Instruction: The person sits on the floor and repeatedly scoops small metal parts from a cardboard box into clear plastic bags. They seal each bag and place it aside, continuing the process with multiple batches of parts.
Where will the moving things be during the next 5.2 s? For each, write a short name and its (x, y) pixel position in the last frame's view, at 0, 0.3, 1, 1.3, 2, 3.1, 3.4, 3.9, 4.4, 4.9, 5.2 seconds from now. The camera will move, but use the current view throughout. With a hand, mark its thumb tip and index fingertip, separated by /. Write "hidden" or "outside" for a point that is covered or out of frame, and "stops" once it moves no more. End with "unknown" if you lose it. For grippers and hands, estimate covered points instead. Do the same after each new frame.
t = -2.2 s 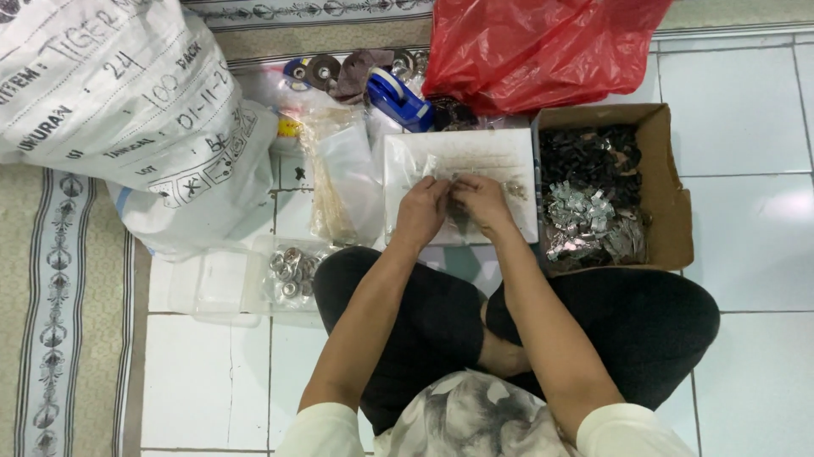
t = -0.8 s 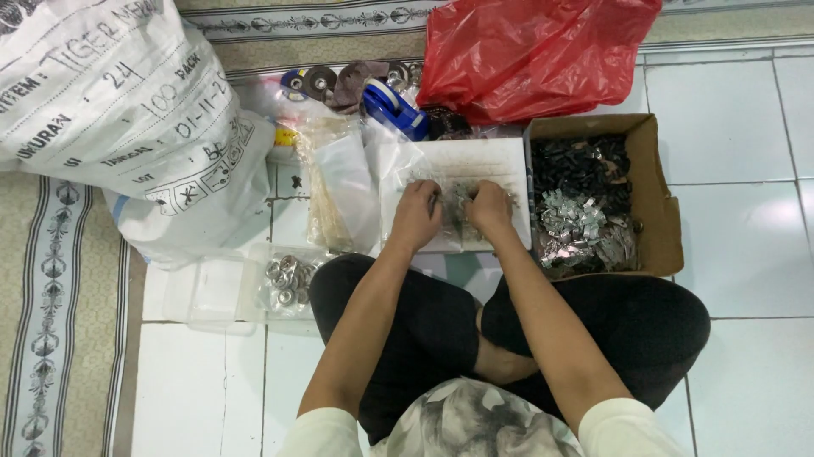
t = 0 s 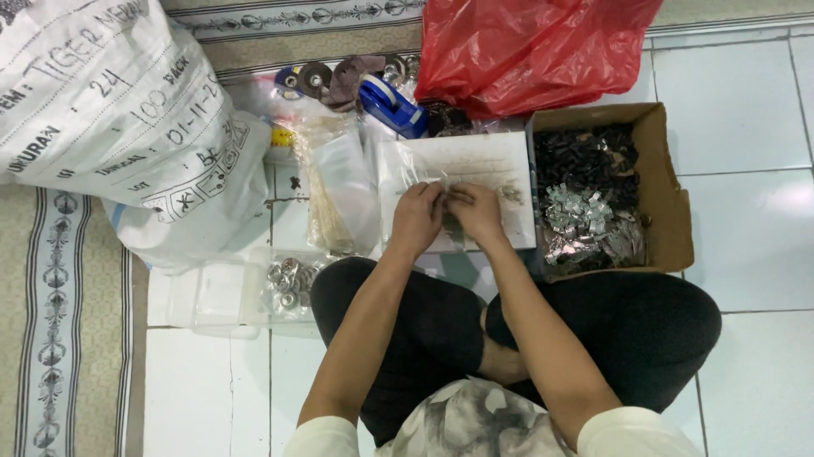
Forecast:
right hand: (447, 202)/(450, 185) (466, 203)/(476, 186) (469, 188)/(468, 188) (469, 193)/(466, 192) (452, 200)/(451, 187) (462, 201)/(475, 187) (471, 197)/(475, 185) (477, 202)/(477, 192) (472, 184)/(475, 179) (469, 199)/(482, 192) (472, 199)/(476, 197)

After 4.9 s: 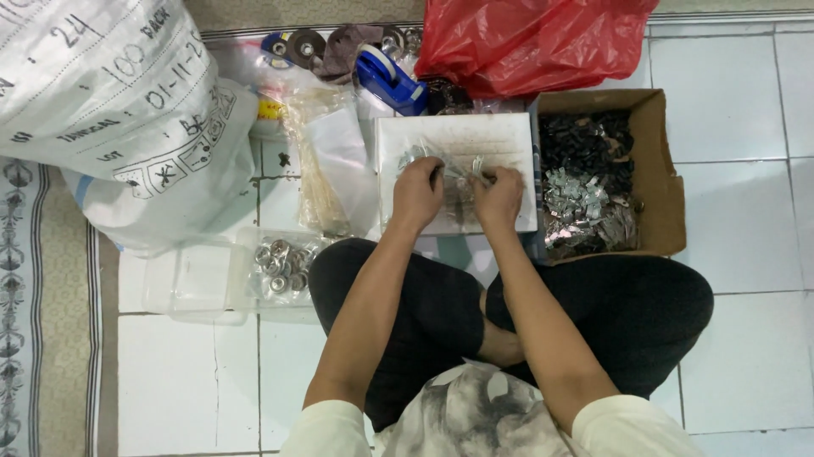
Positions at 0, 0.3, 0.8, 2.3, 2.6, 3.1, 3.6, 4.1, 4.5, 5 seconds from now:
clear plastic bag of metal parts: (422, 156) (420, 155) (418, 156) (416, 155) (418, 156) (420, 157) (434, 168) (437, 170) (461, 174) (486, 160)
bunch of flat silver metal parts: (472, 171) (463, 170) (457, 169) (447, 165) (448, 169) hidden hidden hidden hidden hidden
left hand: (439, 174)/(444, 165) (437, 173)/(442, 165) (437, 173)/(442, 167) (433, 170)/(438, 162) (436, 175)/(439, 168) (440, 176)/(443, 170) (465, 194)/(470, 185) (453, 199)/(443, 191) (441, 153)/(441, 146) (466, 140)/(474, 130)
right hand: (471, 180)/(485, 173) (474, 180)/(478, 179) (471, 182)/(476, 170) (460, 174)/(458, 160) (461, 173)/(455, 168) (482, 231)/(471, 213) (477, 203)/(481, 194) (475, 182)/(473, 169) (488, 142)/(492, 164) (516, 145)/(500, 140)

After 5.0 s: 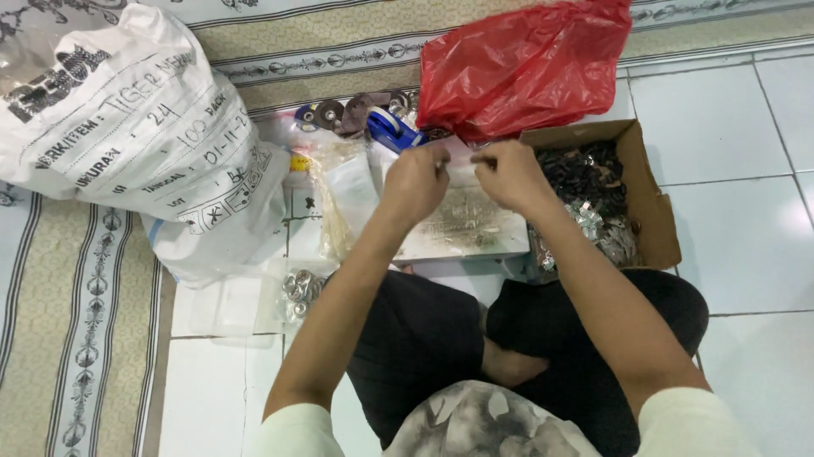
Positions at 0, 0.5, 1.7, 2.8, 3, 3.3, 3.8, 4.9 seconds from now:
clear plastic bag of metal parts: (459, 184) (450, 191) (450, 198) (448, 195) (448, 195) stops
left hand: (440, 169)/(448, 161) (458, 268)/(464, 236) (443, 238)/(441, 234) (436, 211)/(436, 211) (436, 212)/(435, 211) (463, 229)/(458, 208) (485, 238)/(467, 205) (482, 235)/(467, 201)
right hand: (480, 169)/(469, 167) (491, 261)/(470, 237) (481, 227)/(478, 212) (465, 204)/(470, 203) (465, 201)/(472, 203) (465, 202)/(474, 203) (463, 158)/(467, 154) (410, 129)/(410, 134)

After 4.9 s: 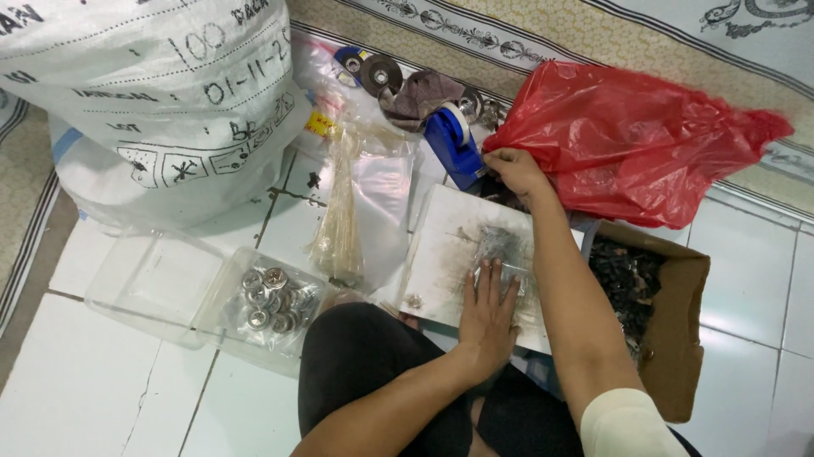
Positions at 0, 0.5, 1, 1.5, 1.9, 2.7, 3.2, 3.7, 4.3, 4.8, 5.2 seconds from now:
clear plastic bag of metal parts: (500, 250) (501, 250) (505, 253) (503, 253) (504, 253) (504, 252) (504, 256) (513, 267) (521, 309) (513, 283) (532, 303)
strip of clear tape: hidden (482, 171) (489, 168) (508, 259) (506, 250) hidden hidden hidden hidden hidden hidden
left hand: (520, 325)/(518, 277) (517, 327)/(516, 281) (519, 324)/(516, 279) (526, 331)/(517, 284) (524, 333)/(517, 284) (521, 330)/(515, 278) (515, 313)/(522, 279) (501, 275)/(506, 268) (509, 252)/(490, 264) (491, 265)/(485, 260) (502, 287)/(498, 248)
right hand: (484, 157)/(479, 160) (482, 174)/(483, 167) (502, 175)/(503, 166) (517, 261)/(515, 252) (511, 266)/(512, 261) (504, 263)/(506, 258) (534, 253)/(554, 231) (532, 273)/(516, 241) (520, 286)/(519, 265) (532, 290)/(545, 261) (537, 294)/(555, 263)

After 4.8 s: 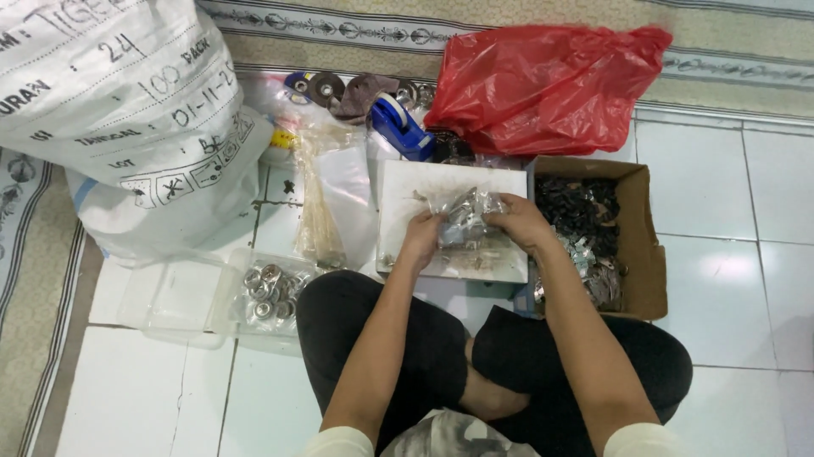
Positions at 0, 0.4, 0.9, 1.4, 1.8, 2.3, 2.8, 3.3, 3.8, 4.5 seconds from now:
clear plastic bag of metal parts: (464, 218) (471, 224) (466, 220) (466, 220) (461, 223) (352, 223) (279, 282) (276, 286) stops
left hand: (449, 214)/(448, 214) (453, 222)/(440, 189) (466, 228)/(464, 196) (458, 218)/(438, 183) (437, 215)/(436, 212) (307, 229)/(307, 222) (253, 314)/(245, 309) (299, 282)/(290, 276) (428, 257)/(417, 235) (563, 300)/(569, 294)
right hand: (480, 220)/(492, 197) (487, 222)/(495, 192) (469, 249)/(469, 209) (480, 234)/(493, 195) (485, 211)/(487, 207) (377, 192)/(377, 188) (290, 251)/(288, 242) (421, 244)/(432, 220) (485, 272)/(484, 251) (616, 289)/(622, 289)

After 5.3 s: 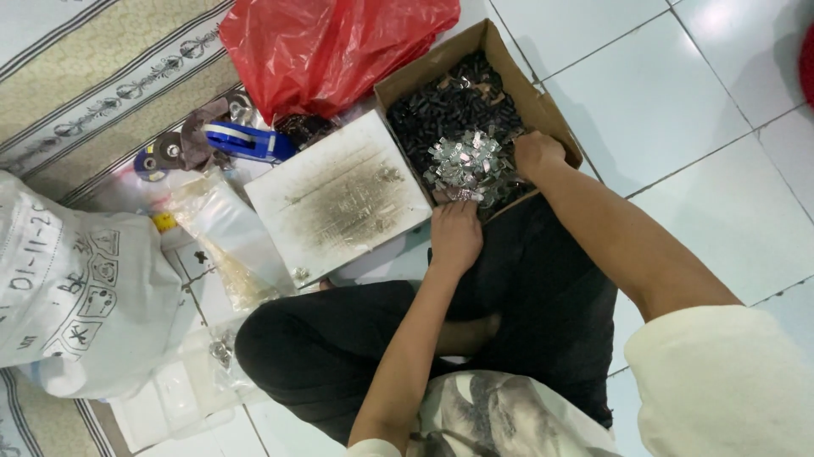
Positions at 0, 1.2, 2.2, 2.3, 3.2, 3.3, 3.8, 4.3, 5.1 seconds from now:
bunch of flat silver metal parts: hidden (528, 145) (353, 203) stops
small handful of silver metal parts: hidden hidden hidden hidden hidden hidden hidden (516, 172) (367, 196)
left hand: (473, 214)/(476, 209) (522, 162)/(520, 155) (332, 218)/(328, 211) (331, 219)/(328, 212) (486, 188)/(486, 175) (507, 186)/(510, 178) (512, 187)/(513, 183) (510, 183)/(514, 173) (358, 203)/(358, 199)
right hand: (528, 155)/(530, 164) (534, 151)/(538, 137) (356, 199)/(354, 180) (357, 198)/(355, 182) (548, 164)/(561, 151) (546, 172)/(557, 161) (537, 159)/(538, 166) (547, 155)/(548, 161) (371, 205)/(373, 203)

